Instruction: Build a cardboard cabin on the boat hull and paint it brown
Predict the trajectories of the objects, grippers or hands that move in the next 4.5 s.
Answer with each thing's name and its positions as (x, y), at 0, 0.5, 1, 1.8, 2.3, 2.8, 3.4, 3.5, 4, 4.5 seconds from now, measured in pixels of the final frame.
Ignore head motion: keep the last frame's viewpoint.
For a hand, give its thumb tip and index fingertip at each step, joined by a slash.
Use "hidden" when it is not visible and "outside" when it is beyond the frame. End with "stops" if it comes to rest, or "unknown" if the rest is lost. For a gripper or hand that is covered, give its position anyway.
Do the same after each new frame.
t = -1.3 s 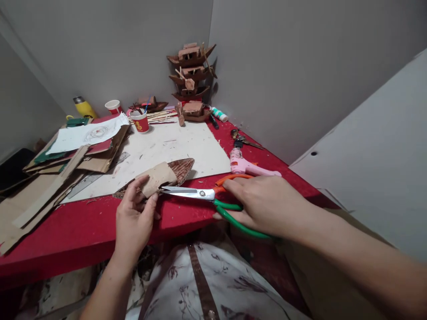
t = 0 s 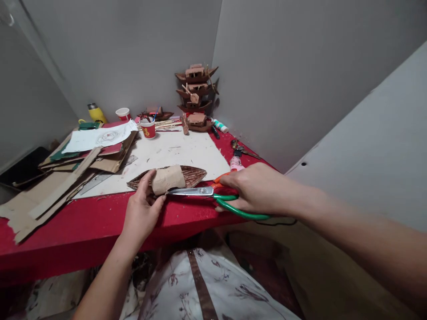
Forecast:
cardboard boat with arched cabin: (167, 180) (162, 177) (158, 179) (147, 199) (155, 207) (158, 203) (161, 203) (162, 203) (165, 205) (156, 211)
scissors with orange and green handles: (215, 193) (226, 201) (230, 226) (220, 211) (221, 224) (221, 222) (225, 225) (225, 225) (228, 229) (240, 241)
left hand: (164, 196)/(156, 171) (160, 190)/(149, 169) (157, 188)/(147, 166) (137, 214)/(142, 182) (144, 216)/(152, 189) (149, 212)/(158, 190) (149, 213)/(158, 192) (149, 213)/(157, 192) (149, 216)/(165, 197) (141, 214)/(160, 204)
right hand: (223, 198)/(232, 195) (221, 220)/(239, 217) (229, 249)/(246, 241) (231, 221)/(250, 219) (221, 243)/(245, 233) (221, 247)/(237, 231) (225, 253)/(240, 238) (225, 253)/(240, 239) (230, 261)/(250, 248) (243, 275)/(249, 261)

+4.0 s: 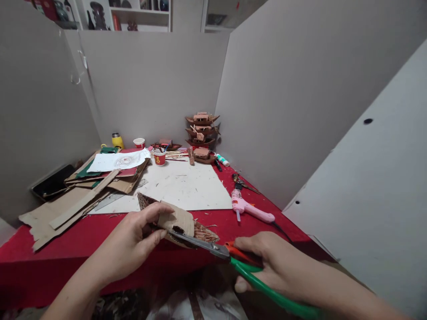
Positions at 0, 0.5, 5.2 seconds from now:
cardboard boat with arched cabin: (177, 223) (168, 228) (156, 255)
scissors with orange and green handles: (230, 255) (240, 267) hidden
left hand: (163, 232)/(177, 217) (156, 230)/(172, 223) (172, 231)/(193, 226)
right hand: (232, 287)/(250, 277) (242, 295)/(250, 290) unknown

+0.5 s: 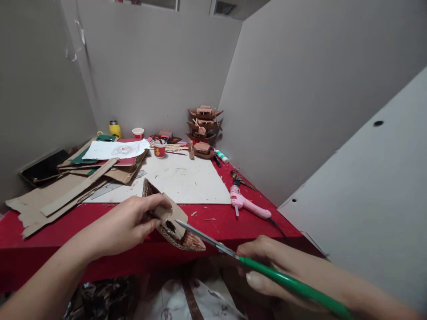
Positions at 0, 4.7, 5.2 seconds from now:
cardboard boat with arched cabin: (171, 220) (159, 246) (161, 220)
scissors with orange and green handles: (242, 260) hidden (239, 249)
left hand: (158, 221)/(175, 214) (177, 222)/(199, 219) (162, 194)/(186, 195)

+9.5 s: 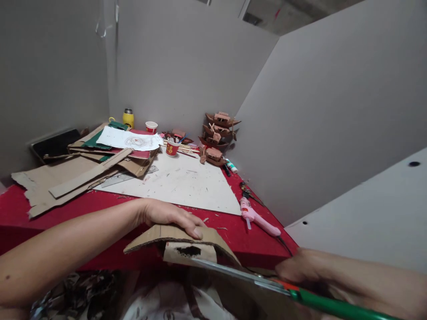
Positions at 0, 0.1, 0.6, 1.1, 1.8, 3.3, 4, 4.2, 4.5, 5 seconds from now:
cardboard boat with arched cabin: (185, 245) (185, 224) (179, 201) (186, 183) (199, 188) (209, 204) (198, 201) (196, 202) (209, 208) (208, 240)
scissors with orange and green handles: (287, 291) (297, 268) (213, 191) (208, 188) stops
left hand: (203, 240)/(216, 243) (200, 211)/(211, 214) (169, 178)/(192, 180) (182, 171)/(177, 154) (177, 189)/(151, 159) (179, 216)/(205, 205) (177, 186)/(183, 181) (181, 191)/(201, 190) (189, 190)/(213, 191) (189, 199)/(218, 208)
right hand: outside/(285, 294) (328, 298)/(285, 267) (218, 195)/(222, 193) (223, 186)/(211, 192) (218, 208)/(212, 212) (223, 201)/(213, 191) (213, 203)/(204, 189) (210, 216)/(201, 199) (235, 206)/(223, 194) (242, 203)/(234, 193)

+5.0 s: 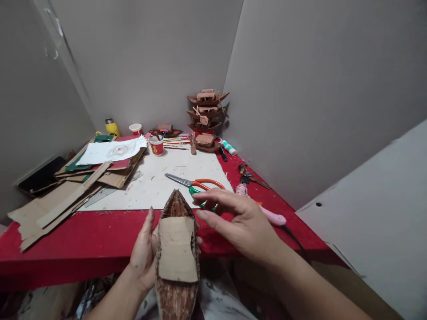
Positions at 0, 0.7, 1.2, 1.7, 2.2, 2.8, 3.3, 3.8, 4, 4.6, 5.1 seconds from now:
cardboard boat with arched cabin: (177, 252) (180, 267) (174, 269) (177, 266) (181, 273) (176, 267) (147, 212) (174, 225) (175, 224) (177, 230) (180, 232)
left hand: (159, 210)/(190, 214) (168, 234)/(196, 238) (165, 231)/(188, 236) (167, 227)/(193, 236) (168, 225)/(195, 219) (164, 224)/(185, 215) (126, 208)/(149, 197) (124, 199)/(121, 182) (143, 216)/(151, 202) (155, 211)/(159, 220) (161, 226)/(163, 230)
right hand: (199, 211)/(191, 201) (205, 273)/(191, 233) (195, 301)/(177, 229) (199, 306)/(183, 229) (181, 299)/(162, 234) (173, 279)/(155, 237) (162, 249)/(159, 218) (204, 214)/(191, 216) (203, 213)/(192, 215) (194, 212)/(191, 219) (197, 225)/(191, 226)

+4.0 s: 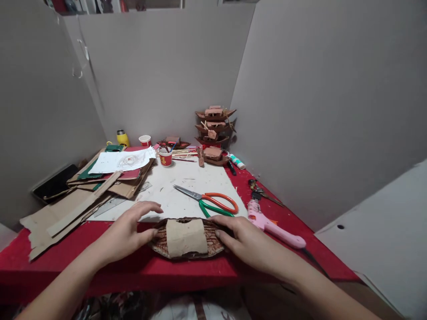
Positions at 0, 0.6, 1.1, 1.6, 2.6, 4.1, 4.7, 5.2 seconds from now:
cardboard boat with arched cabin: (187, 238) (189, 245) (192, 248) (190, 251) (191, 258) (177, 228) (179, 228) (179, 225)
scissors with orange and green handles: (206, 199) (206, 199) (206, 199) (206, 199) (206, 199) (211, 187) stops
left hand: (155, 228)/(162, 214) (165, 224)/(170, 233) (172, 239)/(174, 245) (173, 236)/(175, 243) (186, 247)/(193, 247) (155, 219)/(164, 214) (155, 203)/(162, 199) (152, 181)/(160, 191)
right hand: (216, 228)/(204, 230) (206, 226)/(203, 234) (209, 241)/(202, 242) (208, 236)/(200, 238) (207, 243)/(201, 242) (219, 192)/(210, 185) (190, 220)/(177, 207) (189, 225)/(176, 217)

